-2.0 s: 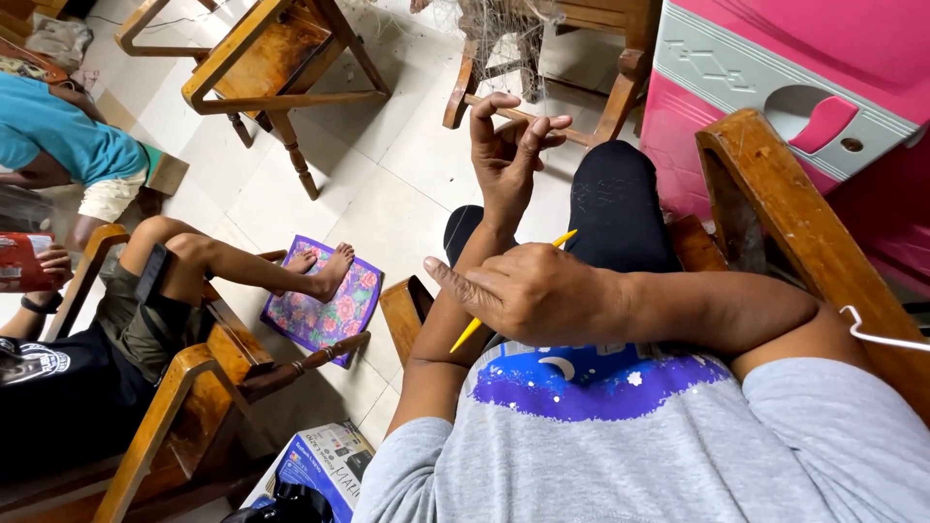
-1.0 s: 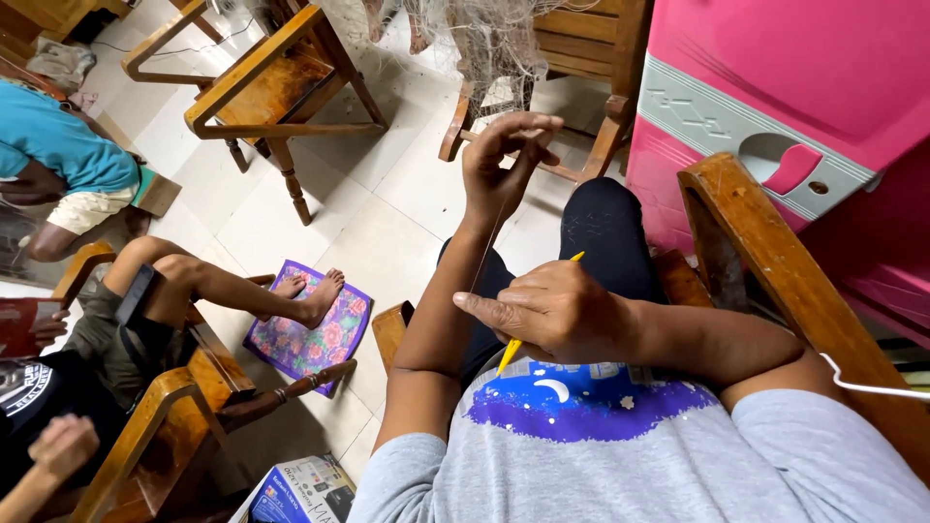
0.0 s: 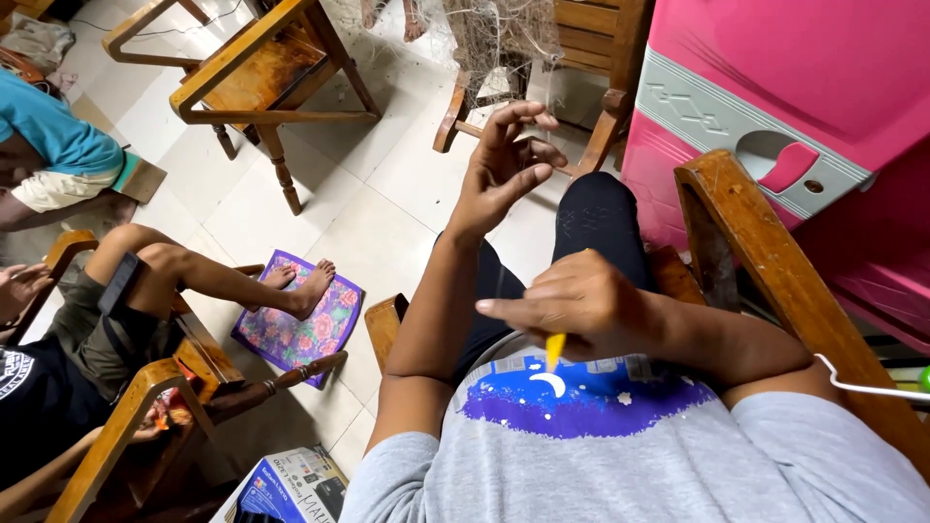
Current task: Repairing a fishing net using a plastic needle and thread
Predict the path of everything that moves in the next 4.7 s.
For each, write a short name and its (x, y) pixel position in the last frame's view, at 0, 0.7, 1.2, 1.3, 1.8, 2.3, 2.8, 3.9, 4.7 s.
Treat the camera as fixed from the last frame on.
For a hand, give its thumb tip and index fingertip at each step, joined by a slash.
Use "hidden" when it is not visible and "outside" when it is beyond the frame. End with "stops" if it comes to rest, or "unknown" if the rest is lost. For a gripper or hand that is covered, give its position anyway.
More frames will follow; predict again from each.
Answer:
yellow plastic netting needle: (557, 337) (647, 191) (561, 108) (560, 109) (657, 131) (581, 105) (580, 103) (566, 126) (643, 109)
translucent fishing net: (506, 44) (500, 45) (499, 42) (498, 43) (488, 45) (494, 46) (489, 51) (485, 50) (482, 54)
left hand: (546, 167)/(538, 111) (521, 119)/(517, 113) (498, 107)/(506, 105) (499, 107)/(506, 105) (491, 102)/(495, 99) (513, 105)/(519, 109) (516, 106)/(523, 110) (526, 100)/(532, 101) (511, 101)/(518, 101)
right hand: (523, 327)/(484, 301) (610, 184)/(588, 116) (549, 88)/(540, 65) (547, 89)/(540, 66) (612, 114)/(592, 37) (593, 73)/outside (594, 68)/outside (576, 132)/(593, 128) (638, 114)/(645, 102)

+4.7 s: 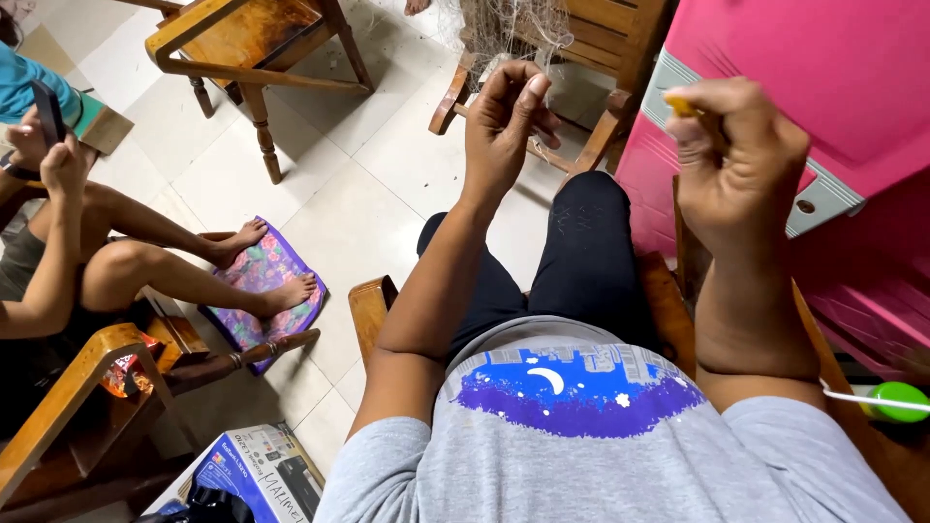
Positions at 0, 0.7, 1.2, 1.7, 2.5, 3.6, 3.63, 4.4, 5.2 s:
yellow plastic netting needle: (683, 106) (719, 231) (787, 188) (610, 274) (663, 81) (619, 114) (620, 115) (585, 138) (737, 219)
translucent fishing net: (516, 29) (518, 31) (516, 27) (520, 34) (522, 51) (581, 53) (582, 53) (550, 30) (533, 64)
left hand: (540, 84)/(546, 85) (522, 80)/(545, 89) (530, 79)/(534, 74) (537, 105)/(542, 99) (540, 132)/(541, 133) (609, 118)/(613, 111) (610, 117)/(612, 110) (580, 112)/(587, 109) (559, 142)/(561, 143)
right hand: (679, 111)/(685, 99) (679, 212)/(668, 207) (745, 158)/(728, 152) (556, 317)/(552, 298) (613, 70)/(611, 61) (618, 117)/(610, 103) (616, 110)/(610, 106) (590, 176)/(574, 183) (752, 222)/(747, 205)

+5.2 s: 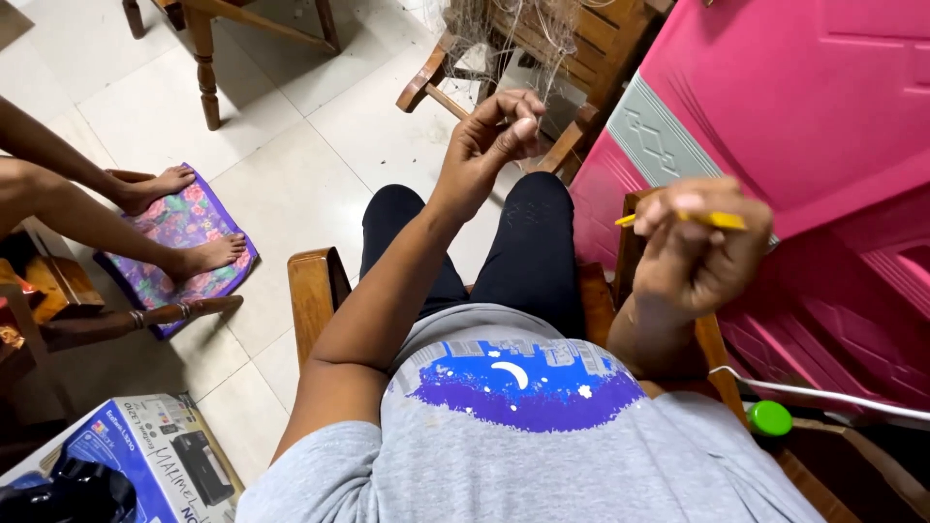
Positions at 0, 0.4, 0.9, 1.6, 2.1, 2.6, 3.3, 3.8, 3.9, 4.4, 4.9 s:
yellow plastic netting needle: (683, 218) (593, 160) (678, 160) (592, 173) (602, 182) (641, 188) (647, 176) (639, 179) (638, 179) (640, 177) (647, 157)
translucent fishing net: (516, 36) (507, 46) (520, 37) (519, 43) (542, 64) (552, 69) (546, 49) (551, 44) (551, 45) (550, 50) (540, 48)
left hand: (529, 123)/(530, 125) (524, 127)/(526, 127) (530, 120)/(538, 99) (491, 131)/(525, 77) (535, 128)/(541, 111) (493, 118)/(499, 114) (461, 115)/(468, 111) (444, 97)/(452, 94) (441, 96)/(446, 94) (456, 106)/(465, 101) (483, 135)/(491, 134)
right hand: (697, 221)/(693, 208) (564, 154)/(559, 141) (628, 137)/(619, 142) (582, 142)/(576, 152) (591, 154)/(585, 163) (634, 152)/(631, 161) (634, 142)/(633, 149) (624, 145)/(620, 152) (623, 145)/(619, 152) (625, 144)/(621, 151) (637, 135)/(643, 110)

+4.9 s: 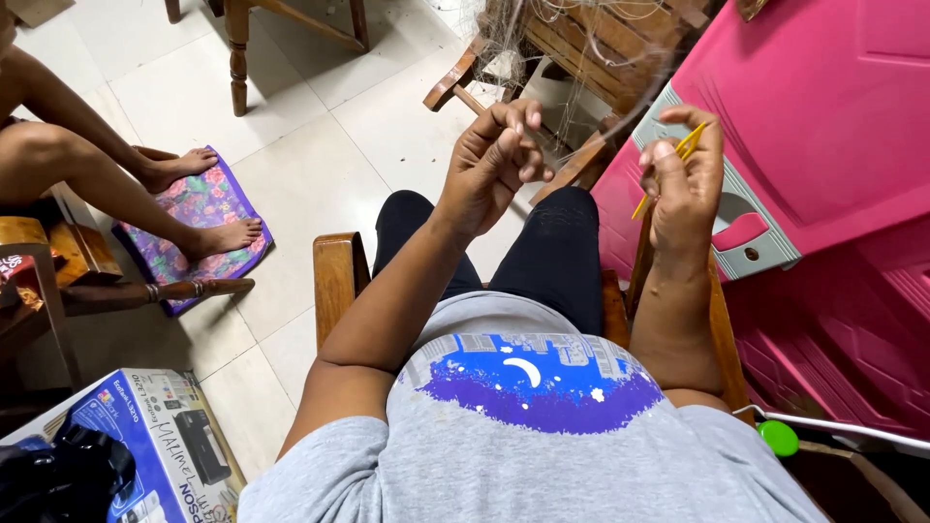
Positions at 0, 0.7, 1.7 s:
yellow plastic netting needle: (670, 169) (549, 86) (537, 90)
translucent fishing net: (574, 55) (524, 64) (516, 71)
right hand: (662, 147)/(669, 122) (548, 69)/(537, 93) (526, 90)/(527, 104)

